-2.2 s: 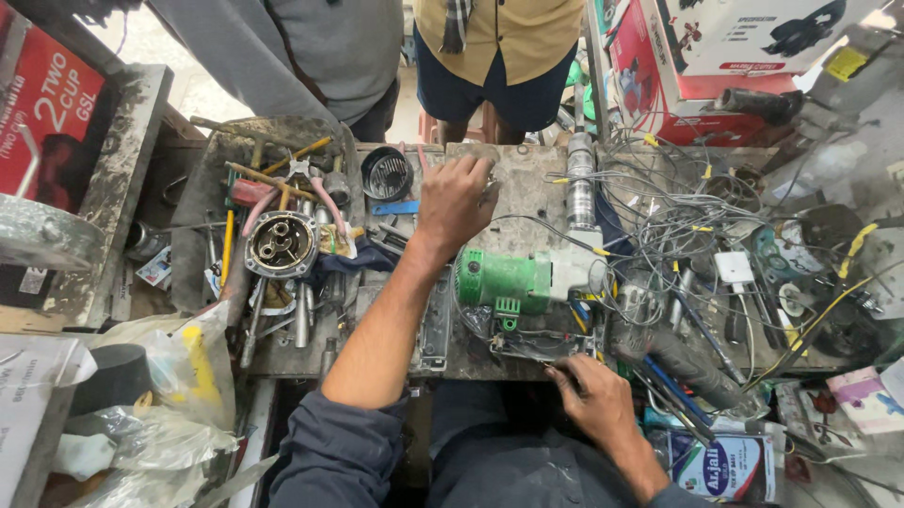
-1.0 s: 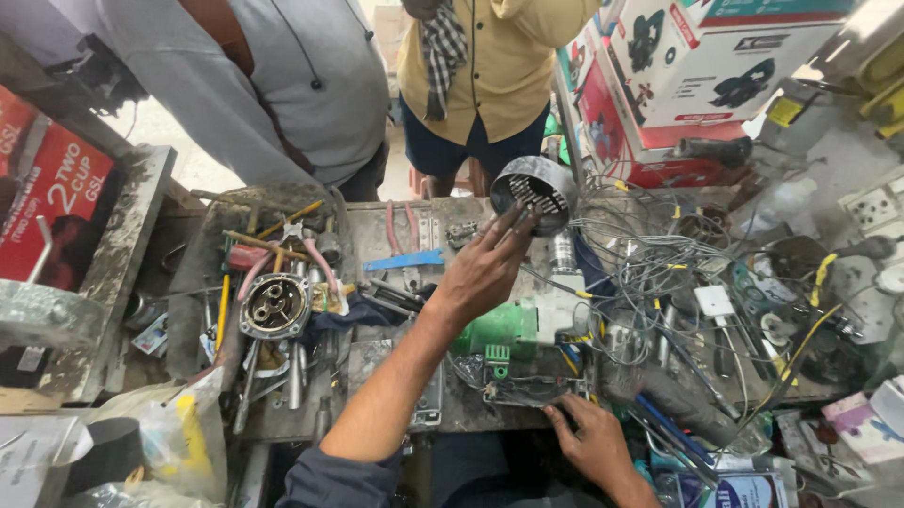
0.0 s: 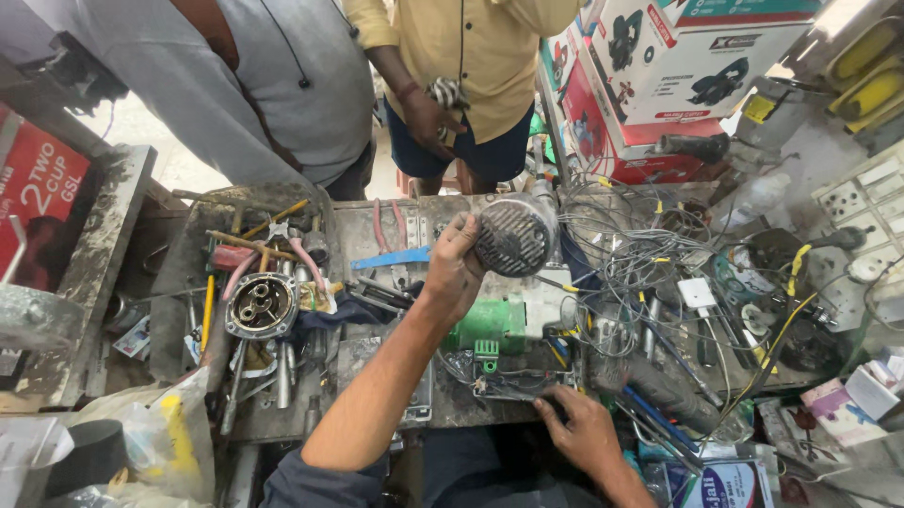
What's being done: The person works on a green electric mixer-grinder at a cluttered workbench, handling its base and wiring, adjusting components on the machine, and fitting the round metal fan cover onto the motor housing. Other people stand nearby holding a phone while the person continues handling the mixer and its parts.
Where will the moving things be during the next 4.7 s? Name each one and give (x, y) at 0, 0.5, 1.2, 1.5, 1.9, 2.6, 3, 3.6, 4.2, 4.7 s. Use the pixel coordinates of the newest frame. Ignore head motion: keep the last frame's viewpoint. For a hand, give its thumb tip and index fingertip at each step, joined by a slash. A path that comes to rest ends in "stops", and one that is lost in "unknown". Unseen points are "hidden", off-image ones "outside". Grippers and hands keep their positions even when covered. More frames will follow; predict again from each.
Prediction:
round slotted metal fan cover: (514, 237) (443, 214) (424, 209) (480, 238) (556, 300) (549, 278) (525, 264) (551, 279) stops
green electric power tool: (508, 322) (497, 318) (508, 314) (532, 300) (565, 334) (562, 332) (557, 308) (561, 321) stops
left hand: (469, 216)/(485, 217) (438, 210)/(436, 182) (405, 203)/(439, 194) (476, 254)/(488, 208) (549, 361)/(559, 258) (552, 329)/(538, 230) (535, 309)/(516, 219) (556, 329)/(531, 240) (559, 328)/(528, 234) (557, 329)/(542, 240)
right hand: (538, 402)/(545, 394) (462, 355)/(456, 291) (477, 343)/(469, 268) (515, 332)/(528, 248) (523, 326)/(533, 256) (533, 339)/(551, 261) (528, 334)/(554, 254) (531, 336)/(560, 255) (530, 337)/(566, 249) (532, 337)/(557, 254)

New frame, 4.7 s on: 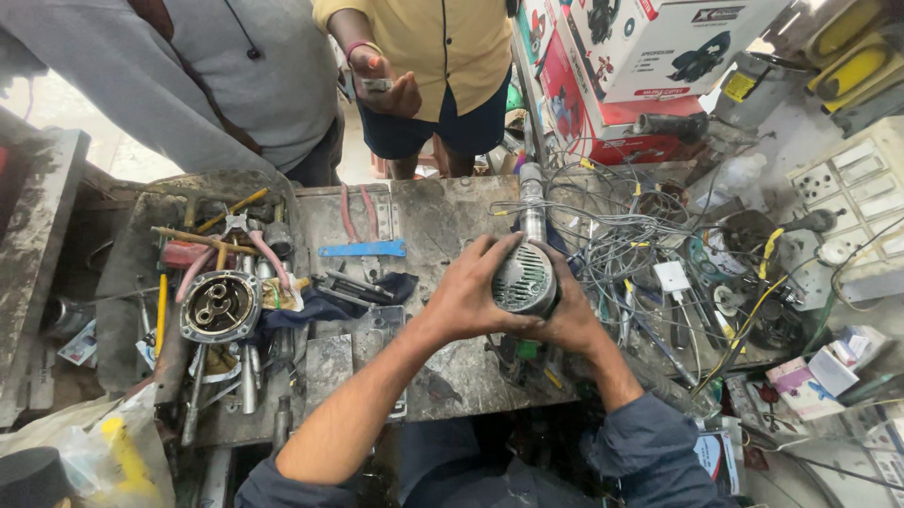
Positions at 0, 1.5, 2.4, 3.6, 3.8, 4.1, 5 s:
round slotted metal fan cover: (523, 279) (514, 287) (508, 287) stops
left hand: (532, 323)/(517, 231) (525, 325)/(504, 240) stops
right hand: (508, 329)/(533, 242) (718, 350)/(723, 335) (747, 344)/(753, 338) (752, 358)/(767, 341) stops

